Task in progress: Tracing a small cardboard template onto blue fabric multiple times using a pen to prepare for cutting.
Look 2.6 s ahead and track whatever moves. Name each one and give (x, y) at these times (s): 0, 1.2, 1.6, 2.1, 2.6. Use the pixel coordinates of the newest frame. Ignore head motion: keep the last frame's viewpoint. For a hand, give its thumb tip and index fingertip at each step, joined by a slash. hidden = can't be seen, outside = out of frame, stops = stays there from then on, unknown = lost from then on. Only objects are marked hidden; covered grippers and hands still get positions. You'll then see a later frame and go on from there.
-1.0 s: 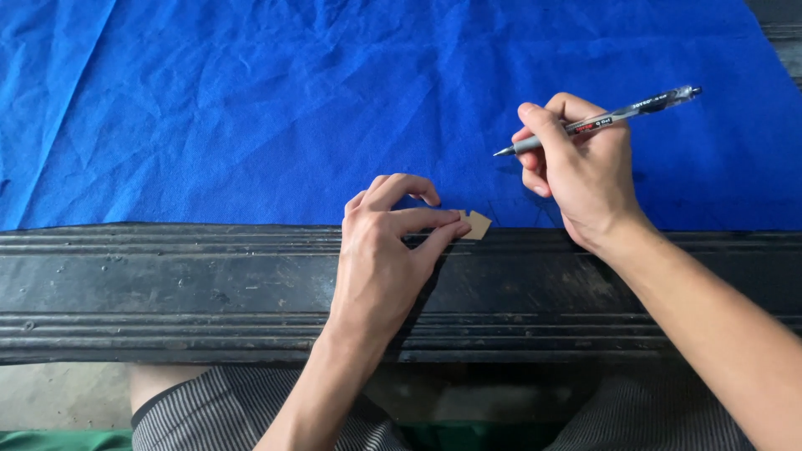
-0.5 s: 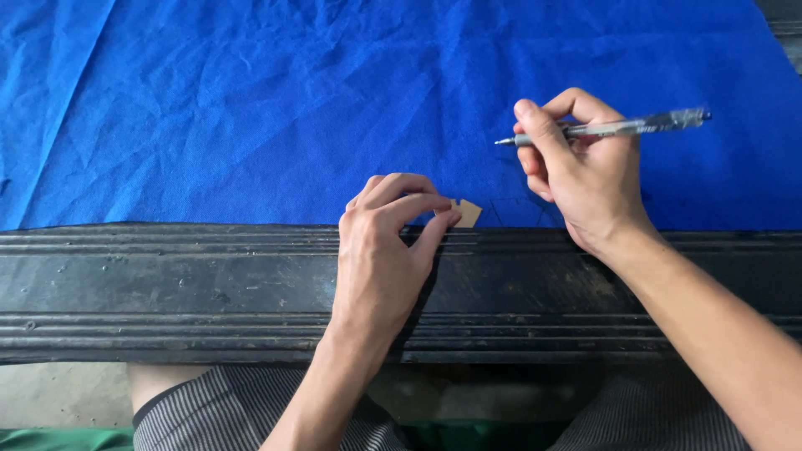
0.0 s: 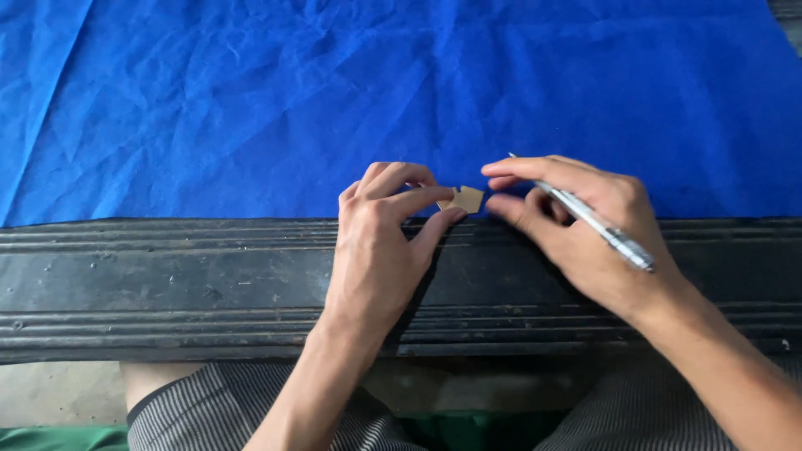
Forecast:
clear pen with gray grip: (584, 213) (637, 173) (601, 189) (588, 185) (587, 195)
left hand: (463, 210)/(459, 197) (463, 212)/(466, 207) (462, 210)/(466, 208) stops
right hand: (490, 212)/(483, 167) (547, 154)/(542, 142) (505, 190)/(516, 200) (498, 184)/(513, 208) (491, 202)/(511, 213)

